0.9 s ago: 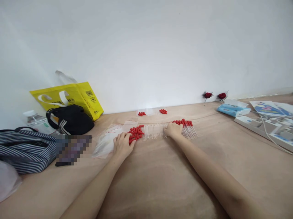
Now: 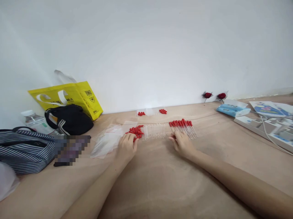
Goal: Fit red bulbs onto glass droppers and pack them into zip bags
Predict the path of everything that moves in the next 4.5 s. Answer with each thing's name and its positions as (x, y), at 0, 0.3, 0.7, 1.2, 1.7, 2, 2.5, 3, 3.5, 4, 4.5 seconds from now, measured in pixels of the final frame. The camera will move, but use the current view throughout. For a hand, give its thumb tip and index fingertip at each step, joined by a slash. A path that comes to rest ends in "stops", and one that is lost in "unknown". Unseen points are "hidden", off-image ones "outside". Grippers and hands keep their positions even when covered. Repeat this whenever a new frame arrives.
red rubber bulb: hidden (158, 149) (157, 148) (154, 154) (155, 155) (156, 156) (155, 156) (153, 152) (166, 125) (196, 128) (196, 129)
glass dropper tube: (168, 137) (166, 147) (163, 148) (162, 152) (162, 154) (163, 155) (161, 155) (161, 152) (174, 129) hidden hidden
left hand: (138, 140)/(138, 141) (157, 151)/(161, 148) (158, 150)/(161, 151) (158, 154)/(160, 157) (159, 155)/(161, 157) (160, 157)/(161, 159) (160, 156)/(161, 160) (155, 153)/(156, 157) (148, 146)/(147, 137) (149, 150)/(150, 148) (149, 150)/(150, 148)
right hand: (170, 137)/(171, 139) (171, 149)/(168, 148) (167, 152)/(164, 150) (167, 153)/(161, 153) (167, 153)/(164, 155) (166, 155)/(164, 157) (162, 154)/(163, 158) (166, 152)/(166, 153) (179, 134)/(177, 134) (193, 129)/(193, 130) (192, 129)/(193, 130)

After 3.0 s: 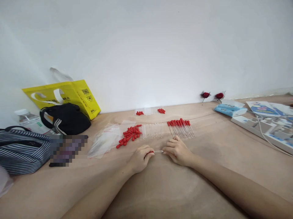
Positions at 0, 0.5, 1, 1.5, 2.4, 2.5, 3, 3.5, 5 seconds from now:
red rubber bulb: (151, 152) (164, 125) (194, 128) (193, 128) hidden hidden hidden hidden hidden
glass dropper tube: (158, 151) (171, 129) hidden hidden hidden hidden hidden hidden hidden
red rubber bulb: hidden hidden hidden hidden hidden hidden hidden (144, 135) (150, 154)
glass dropper tube: hidden hidden hidden hidden hidden hidden (161, 127) (168, 140) (157, 153)
left hand: (153, 152)/(154, 157) (146, 146)/(145, 137) (146, 149)/(148, 148) (146, 150)/(148, 148) (132, 137)/(131, 136) (133, 136)/(133, 134) (140, 133)/(141, 133) (145, 136)/(145, 137) (153, 154)/(154, 157)
right hand: (164, 152)/(164, 153) (177, 134)/(175, 134) (191, 128)/(191, 130) (190, 129)/(191, 130) (162, 129)/(165, 131) (162, 129)/(165, 131) (163, 130)/(166, 132) (173, 144)/(172, 144) (166, 151)/(162, 155)

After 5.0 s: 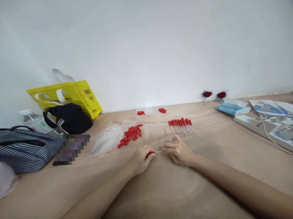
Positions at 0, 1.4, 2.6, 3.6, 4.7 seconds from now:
red rubber bulb: (151, 153) (159, 129) hidden hidden hidden
glass dropper tube: (158, 152) (166, 134) hidden hidden hidden
red rubber bulb: hidden hidden (135, 138) (149, 151) (151, 146)
glass dropper tube: hidden hidden hidden (166, 142) (158, 146)
left hand: (154, 153)/(155, 156) (150, 148)/(147, 135) (138, 137)/(137, 135) (146, 154)/(150, 153) (152, 148)/(155, 148)
right hand: (167, 151)/(163, 154) (169, 137)/(167, 136) (169, 128)/(170, 129) (172, 143)/(172, 145) (163, 151)/(160, 150)

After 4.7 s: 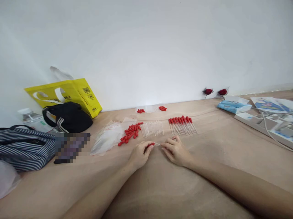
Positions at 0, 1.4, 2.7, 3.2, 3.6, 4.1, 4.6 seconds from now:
red rubber bulb: (152, 144) (153, 153) hidden hidden hidden hidden hidden
glass dropper tube: (158, 144) (158, 153) hidden hidden hidden hidden hidden
red rubber bulb: hidden hidden (135, 136) (133, 135) (154, 150) (154, 147) (151, 146)
glass dropper tube: hidden hidden hidden (161, 124) (167, 141) (162, 147) (159, 148)
left hand: (153, 146)/(155, 146) (156, 154)/(157, 156) (139, 136)/(135, 135) (137, 134)/(136, 134) (152, 153)/(155, 151) (156, 149)/(159, 148) (155, 148)/(157, 150)
right hand: (164, 149)/(160, 148) (162, 155)/(161, 155) (163, 127)/(166, 130) (163, 126)/(165, 128) (174, 144)/(169, 141) (170, 148)/(166, 148) (167, 153)/(162, 151)

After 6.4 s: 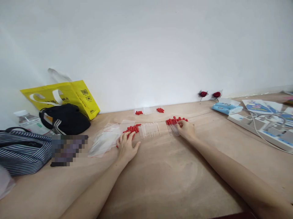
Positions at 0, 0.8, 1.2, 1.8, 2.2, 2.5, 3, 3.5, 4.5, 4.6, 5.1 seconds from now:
red rubber bulb: hidden (132, 137) (131, 138) (152, 149) (150, 150) (150, 147) (150, 145) (150, 152) (152, 155) (152, 157) (182, 124)
glass dropper tube: hidden hidden (158, 129) (162, 139) (160, 147) (159, 147) (158, 146) (160, 151) (159, 154) (159, 155) hidden
left hand: (138, 141)/(135, 133) (134, 140)/(132, 136) (133, 136)/(132, 137) (151, 150)/(151, 149) (152, 150)/(154, 150) (151, 149)/(153, 147) (152, 147)/(154, 147) (155, 153)/(155, 155) (157, 156)/(157, 158) (157, 156)/(157, 158) (143, 144)/(143, 136)
right hand: (178, 124)/(177, 124) (170, 126)/(171, 126) (160, 129)/(162, 130) (167, 138)/(168, 139) (165, 149)/(163, 145) (165, 146)/(166, 148) (164, 149)/(164, 151) (166, 151)/(164, 152) (163, 153)/(164, 157) (162, 153)/(163, 157) (180, 124)/(179, 126)

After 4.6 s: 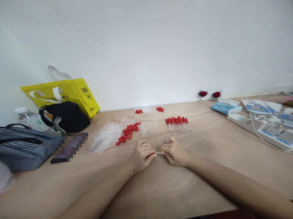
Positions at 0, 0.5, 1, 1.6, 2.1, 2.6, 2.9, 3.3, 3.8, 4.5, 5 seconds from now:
red rubber bulb: (151, 155) (181, 123) hidden hidden hidden hidden hidden hidden hidden hidden hidden
red rubber bulb: hidden hidden hidden (128, 138) (139, 138) (144, 145) (147, 144) (150, 145) (148, 148) (149, 151) (150, 153)
glass dropper tube: hidden hidden hidden hidden (154, 128) (155, 124) (163, 143) (157, 144) (155, 148) (156, 151) (157, 152)
left hand: (156, 154)/(156, 156) (142, 143)/(142, 134) (135, 139)/(136, 134) (131, 139)/(129, 136) (137, 140)/(138, 140) (146, 145)/(148, 145) (147, 145)/(149, 146) (149, 146)/(153, 145) (151, 148)/(152, 149) (152, 151)/(153, 154) (154, 152)/(153, 155)
right hand: (161, 151)/(162, 155) (180, 123)/(178, 125) (177, 123)/(176, 122) (175, 124)/(175, 125) (155, 126)/(158, 129) (158, 127)/(159, 128) (168, 144)/(163, 141) (164, 148)/(159, 146) (161, 153)/(157, 152) (163, 151)/(159, 153) (161, 151)/(160, 154)

